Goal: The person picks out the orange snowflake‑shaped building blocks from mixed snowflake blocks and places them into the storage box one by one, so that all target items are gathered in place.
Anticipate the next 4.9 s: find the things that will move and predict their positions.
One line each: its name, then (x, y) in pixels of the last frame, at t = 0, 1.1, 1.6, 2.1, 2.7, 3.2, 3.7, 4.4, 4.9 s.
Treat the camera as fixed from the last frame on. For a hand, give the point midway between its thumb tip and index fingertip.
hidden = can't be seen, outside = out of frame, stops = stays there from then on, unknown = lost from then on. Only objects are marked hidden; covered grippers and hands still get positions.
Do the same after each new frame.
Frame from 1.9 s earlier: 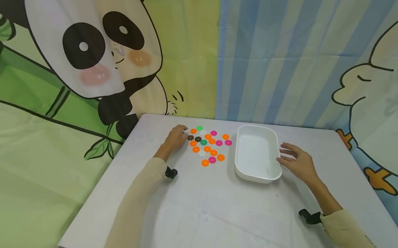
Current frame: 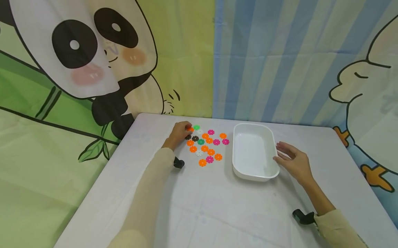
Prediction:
orange snowflake block: (191, 130) (201, 128) (231, 127) (246, 134) (250, 131) (259, 122) (262, 129) (257, 139) (257, 142)
left hand: (190, 129) (200, 128) (231, 127) (246, 134) (250, 130) (260, 122) (263, 128) (258, 139) (258, 142)

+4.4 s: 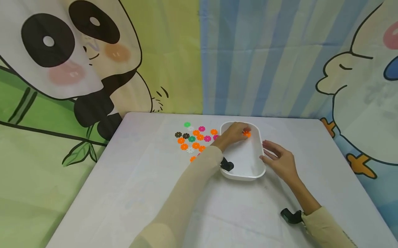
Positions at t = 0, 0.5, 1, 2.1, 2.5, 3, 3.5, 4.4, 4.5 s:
orange snowflake block: (214, 132) (214, 132) (214, 132) (214, 132) (214, 132) (214, 132) (218, 121) (240, 123) (243, 125)
left hand: (249, 134) (249, 137) (249, 137) (215, 125) (215, 131) (214, 132) (218, 121) (241, 122) (243, 125)

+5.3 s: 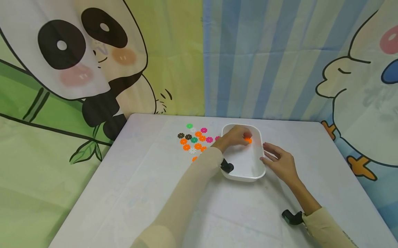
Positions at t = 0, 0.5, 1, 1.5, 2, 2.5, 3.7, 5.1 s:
orange snowflake block: (198, 134) (198, 134) (198, 134) (198, 134) (198, 134) hidden (198, 133) (226, 122)
left hand: (249, 140) (249, 144) (249, 146) (249, 145) (243, 128) (212, 126) (199, 134) (226, 122)

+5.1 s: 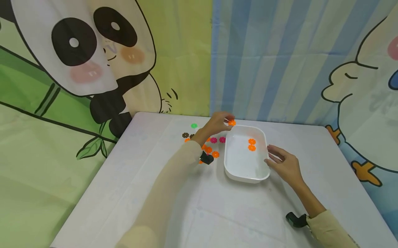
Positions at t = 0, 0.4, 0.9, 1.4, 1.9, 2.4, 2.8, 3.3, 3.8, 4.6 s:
orange snowflake block: (232, 123) (242, 130) (249, 140) (251, 148) (252, 152) stops
left hand: (232, 122) (243, 130) (249, 139) (252, 149) (253, 152) (254, 153) (254, 154) (255, 153) (238, 134) (208, 138)

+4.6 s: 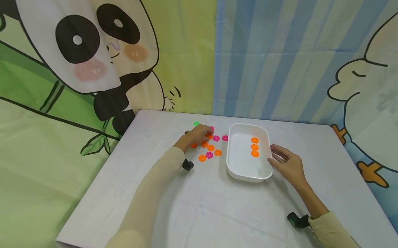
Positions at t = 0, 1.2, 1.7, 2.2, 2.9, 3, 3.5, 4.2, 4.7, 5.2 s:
orange snowflake block: (209, 136) (209, 136) (209, 137) (209, 138) (216, 136) (218, 134) (228, 137) (250, 144) (258, 155) (255, 161)
left hand: (210, 136) (210, 137) (211, 137) (209, 140) (216, 137) (218, 136) (228, 138) (250, 145) (257, 156) (256, 160)

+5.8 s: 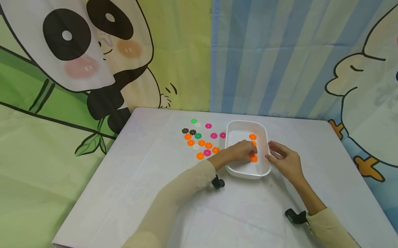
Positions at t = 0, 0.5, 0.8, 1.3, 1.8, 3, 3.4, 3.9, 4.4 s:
orange snowflake block: (201, 143) (201, 143) (201, 143) (201, 143) hidden (201, 142) (202, 141) (202, 139) (208, 137)
left hand: (253, 157) (253, 156) (253, 155) (237, 139) (207, 140) (202, 144) (203, 141) (203, 139) (208, 136)

